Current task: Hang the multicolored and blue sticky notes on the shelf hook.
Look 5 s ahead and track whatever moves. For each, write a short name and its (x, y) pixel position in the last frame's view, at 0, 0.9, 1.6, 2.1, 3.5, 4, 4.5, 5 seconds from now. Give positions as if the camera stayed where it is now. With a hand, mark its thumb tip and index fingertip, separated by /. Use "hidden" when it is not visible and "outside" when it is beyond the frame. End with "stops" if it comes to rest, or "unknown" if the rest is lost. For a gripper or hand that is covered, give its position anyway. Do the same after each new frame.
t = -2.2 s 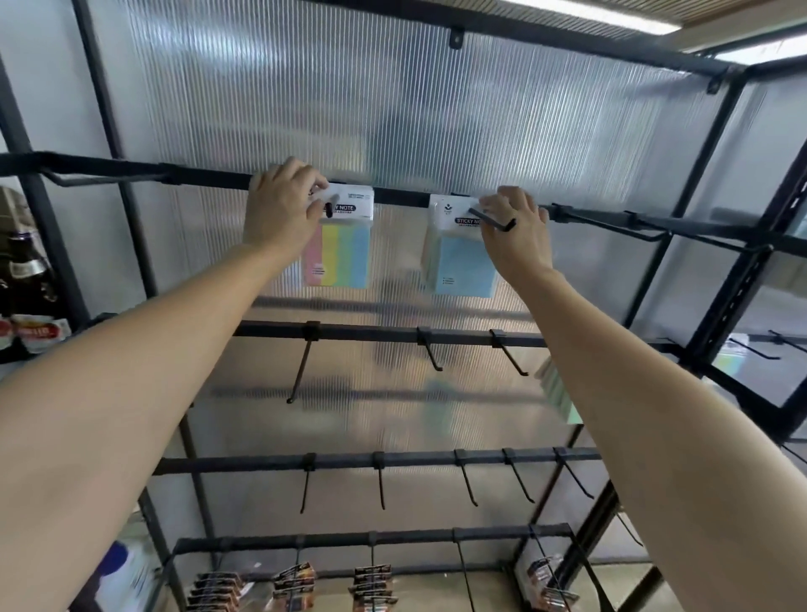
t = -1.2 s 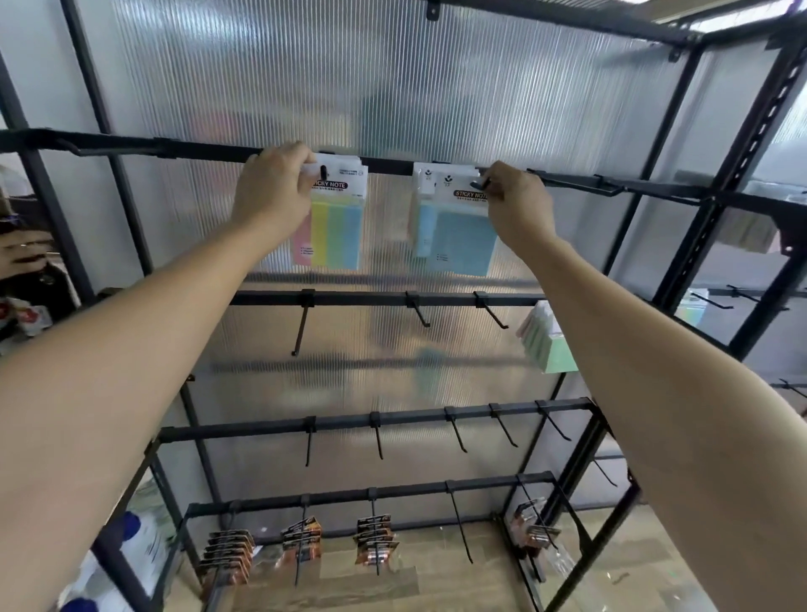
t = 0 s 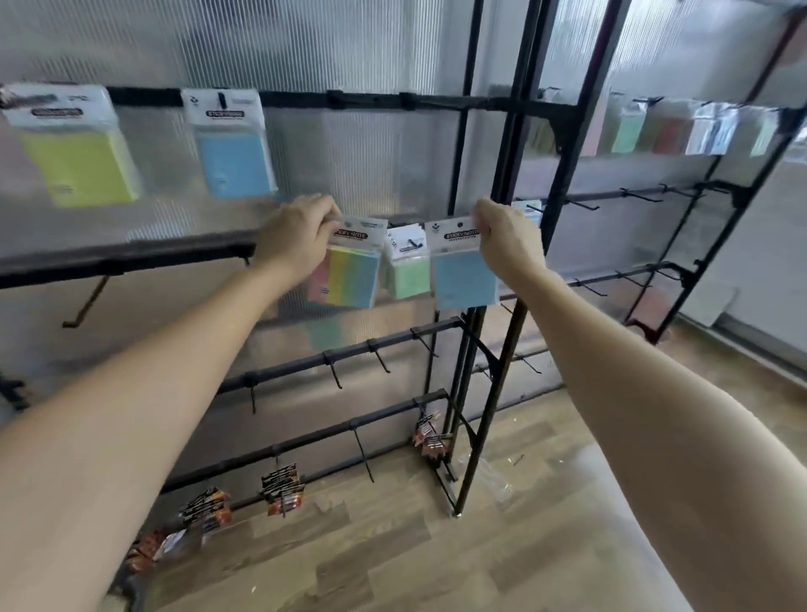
multicolored sticky note pack: (347, 262) (590, 263) (570, 249) (544, 236) (524, 225) stops
blue sticky note pack: (462, 264) (642, 268) (618, 243) (584, 243) (572, 239) (595, 254) (660, 247) (704, 227)
left hand: (332, 215)/(332, 222) (590, 237)/(586, 241) (569, 227)/(566, 231) (546, 216)/(540, 218) (527, 208)/(522, 196) (551, 255)/(544, 232) (625, 248)/(616, 227) (668, 223)/(658, 204)
right hand: (500, 225)/(484, 227) (674, 253)/(668, 253) (635, 226)/(632, 228) (597, 222)/(593, 226) (583, 220)/(580, 225) (610, 234)/(606, 240) (674, 228)/(670, 233) (716, 209)/(722, 213)

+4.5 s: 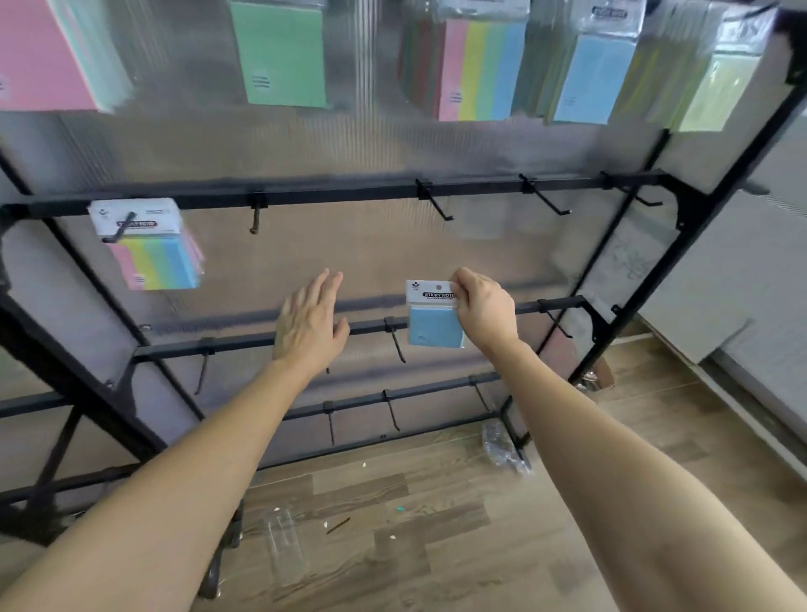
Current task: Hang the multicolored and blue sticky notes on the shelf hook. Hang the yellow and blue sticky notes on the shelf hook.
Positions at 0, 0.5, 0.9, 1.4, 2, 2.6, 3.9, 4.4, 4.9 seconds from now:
blue sticky note pack: (435, 314) (530, 285) (555, 219) (603, 121) (607, 52) (600, 59) stops
left hand: (343, 313)/(335, 268) (447, 270)/(435, 226) (472, 233)/(470, 184) (524, 192)/(514, 138) (542, 119)/(540, 43) (530, 123)/(526, 52) outside outside unknown
right hand: (461, 281)/(459, 289) (562, 249)/(569, 262) (599, 182)/(589, 190) (650, 58)/(631, 64) outside (645, 9)/outside (107, 465)/(49, 426) outside outside

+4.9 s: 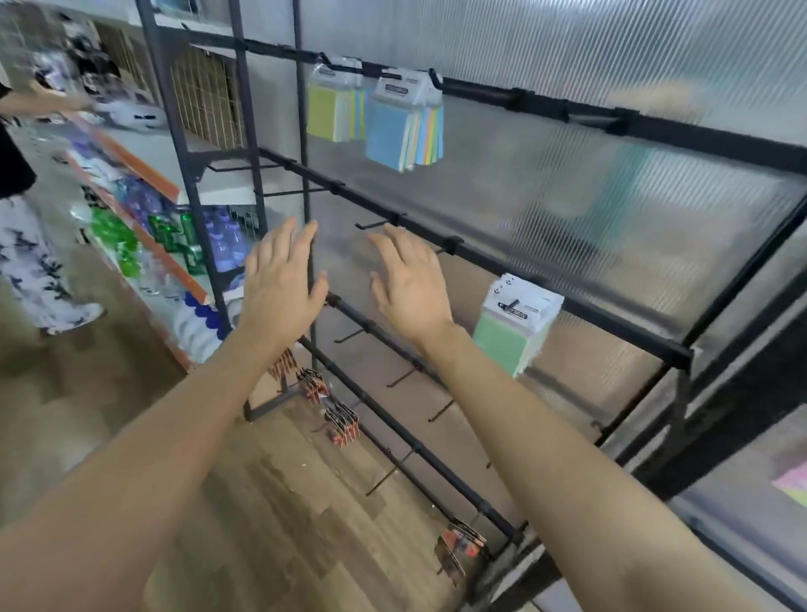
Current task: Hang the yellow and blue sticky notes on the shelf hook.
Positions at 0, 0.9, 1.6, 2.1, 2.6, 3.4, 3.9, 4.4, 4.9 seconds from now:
yellow sticky note pack: (328, 101) (328, 101) (340, 103) (333, 101) (291, 95) (286, 141) (358, 279) (480, 502) outside
blue sticky note pack: (392, 120) (392, 120) (388, 115) (380, 111) (350, 116) (319, 176) (371, 340) outside outside
left hand: (320, 272)/(307, 223) (310, 115)/(310, 84) (316, 75)/(323, 60) (311, 62)/(316, 64) (270, 45)/(279, 58) (266, 85)/(270, 97) (356, 231)/(354, 240) (489, 430)/(483, 439) outside
right hand: (381, 280)/(377, 243) (399, 122)/(415, 89) (397, 76)/(419, 79) (395, 69)/(406, 76) (371, 75)/(376, 72) (340, 143)/(344, 142) (398, 337)/(393, 327) outside outside

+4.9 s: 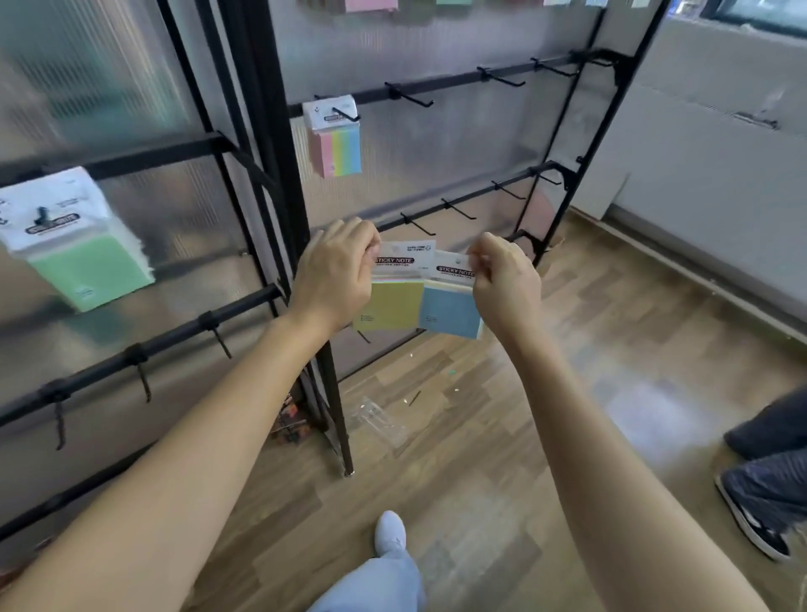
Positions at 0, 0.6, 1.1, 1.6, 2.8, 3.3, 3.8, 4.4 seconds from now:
yellow sticky note pack: (393, 286) (443, 178) (522, 128) (548, 103) (577, 53) (579, 42) (592, 48) (632, 22)
blue sticky note pack: (451, 295) (498, 181) (570, 132) (592, 108) outside stops
left hand: (370, 243)/(370, 252) (432, 141)/(430, 151) (518, 93)/(510, 107) (546, 68)/(539, 80) (581, 16)/(571, 29) (588, 1)/(574, 17) (601, 7)/(589, 21) outside
right hand: (484, 257)/(477, 261) (526, 151)/(523, 156) (588, 108)/(586, 115) (614, 80)/(609, 89) outside outside outside (638, 45)/(639, 18)

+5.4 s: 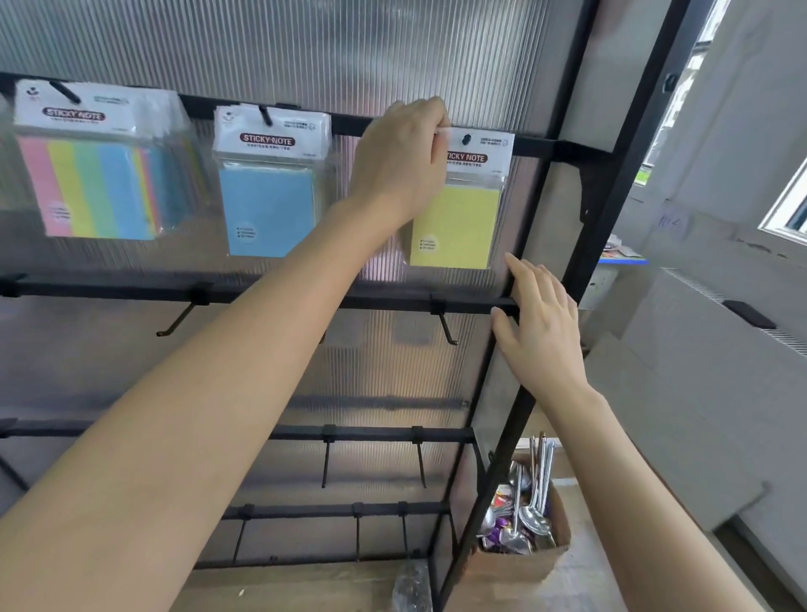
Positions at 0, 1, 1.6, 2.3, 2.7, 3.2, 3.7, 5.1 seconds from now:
left hand: (435, 117)/(436, 131) (279, 361)/(271, 326) outside outside outside outside outside outside
right hand: (501, 310)/(509, 257) (366, 406)/(361, 354) outside outside outside outside outside outside

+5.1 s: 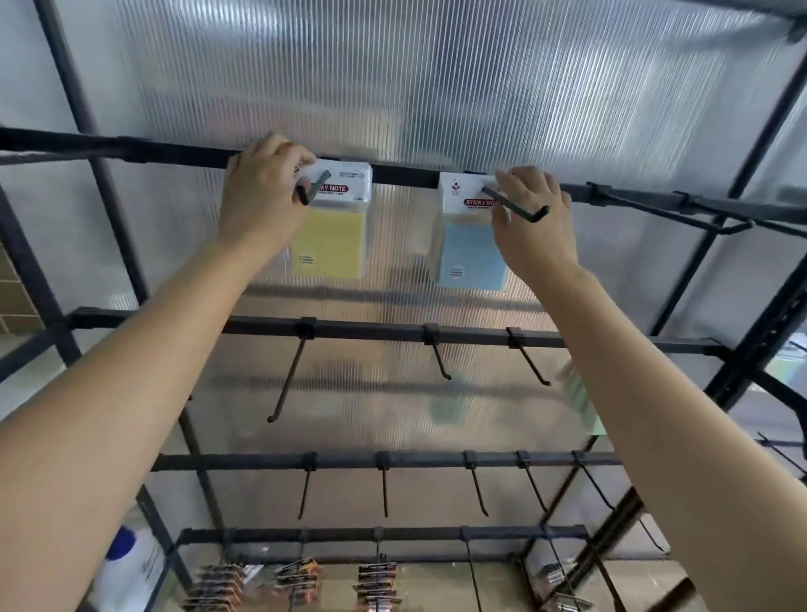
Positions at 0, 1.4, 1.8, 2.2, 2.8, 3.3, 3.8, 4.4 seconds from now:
yellow sticky note pack: (330, 221) (316, 248) (330, 327) (396, 403) (731, 478) outside outside outside
blue sticky note pack: (473, 233) (515, 267) (530, 259) (573, 390) outside outside outside outside
left hand: (299, 178)/(302, 157) (289, 174)/(282, 178) (305, 245)/(299, 253) (384, 339)/(378, 350) (754, 420)/(744, 428) outside outside outside
right hand: (499, 201)/(499, 169) (575, 211)/(555, 208) (605, 202)/(577, 202) (638, 336)/(620, 338) outside outside outside outside

